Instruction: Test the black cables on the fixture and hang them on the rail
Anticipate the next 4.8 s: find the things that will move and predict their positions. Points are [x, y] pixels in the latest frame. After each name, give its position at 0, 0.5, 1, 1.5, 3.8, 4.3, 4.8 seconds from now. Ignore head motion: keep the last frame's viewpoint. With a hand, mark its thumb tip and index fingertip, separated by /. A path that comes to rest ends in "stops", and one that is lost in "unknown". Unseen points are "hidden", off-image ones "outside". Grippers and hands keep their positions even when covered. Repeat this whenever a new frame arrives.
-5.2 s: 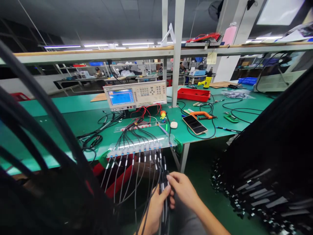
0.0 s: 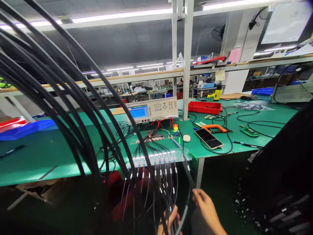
bundle of black cables: [171, 219] [176, 219] [181, 224] [180, 225] [194, 197] [181, 223] [181, 225]
left hand: [175, 203]/[177, 217] [178, 201]/[180, 211] [186, 204]/[185, 207] [179, 200]/[180, 204] unknown
right hand: [193, 184]/[190, 187] [184, 159]/[184, 168] [184, 180]/[181, 186] [187, 160]/[185, 165] [190, 158]/[187, 158] [186, 155]/[184, 161] [187, 167]/[185, 172]

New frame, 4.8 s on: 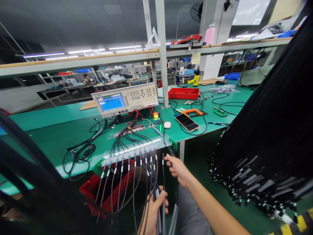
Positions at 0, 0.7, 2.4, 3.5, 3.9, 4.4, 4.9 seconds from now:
left hand: [166, 189]/[163, 188] [157, 189]/[156, 188] [158, 190]/[160, 191] [160, 187]/[158, 188] [159, 188]/[159, 189] [156, 191]/[160, 190] [154, 191]/[156, 197]
right hand: [167, 154]/[165, 159] [165, 150]/[168, 155] [163, 146]/[164, 151] [166, 149]/[167, 153] [165, 148]/[166, 153] [165, 147]/[164, 150] [163, 147]/[163, 151]

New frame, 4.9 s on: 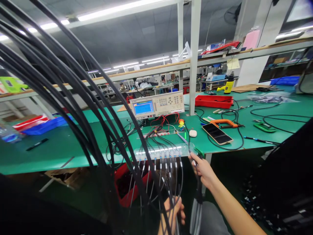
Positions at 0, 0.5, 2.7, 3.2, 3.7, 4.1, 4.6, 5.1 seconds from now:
bundle of black cables: [188, 212] [189, 219] [189, 216] [189, 213] [191, 208] [189, 215] [192, 216] [192, 217]
left hand: [179, 196]/[180, 203] [182, 195]/[179, 192] unknown
right hand: [190, 153]/[189, 158] [189, 171]/[191, 179] [192, 155]/[190, 157] [192, 158]/[189, 160] [190, 154]/[189, 158] [192, 161]/[193, 167] [194, 161]/[192, 163] [192, 158]/[193, 162]

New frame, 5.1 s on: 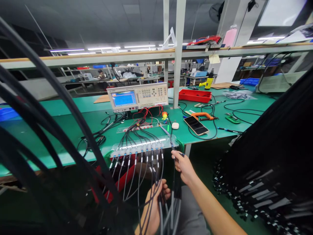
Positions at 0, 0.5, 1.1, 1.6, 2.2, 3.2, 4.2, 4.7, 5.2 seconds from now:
left hand: [162, 183]/[164, 181] [160, 181]/[162, 181] [162, 180]/[164, 176] [166, 177]/[167, 175] [164, 176]/[166, 178] [161, 175]/[164, 177] [165, 175]/[168, 174] [163, 177]/[166, 176] [163, 178]/[164, 177]
right hand: [172, 151]/[173, 155] [172, 149]/[174, 156] [172, 148]/[173, 154] [172, 145]/[170, 149] [172, 149]/[171, 154] [173, 148]/[171, 152] [173, 145]/[171, 150] [173, 154]/[174, 160] [173, 152]/[173, 158]

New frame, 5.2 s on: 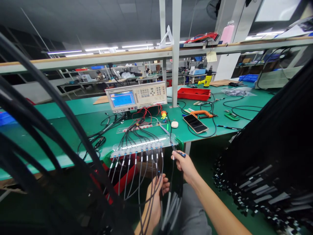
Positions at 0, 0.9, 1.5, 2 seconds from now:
right hand: [172, 151]/[173, 156] [171, 147]/[174, 153] [172, 145]/[170, 149] [171, 147]/[170, 151]

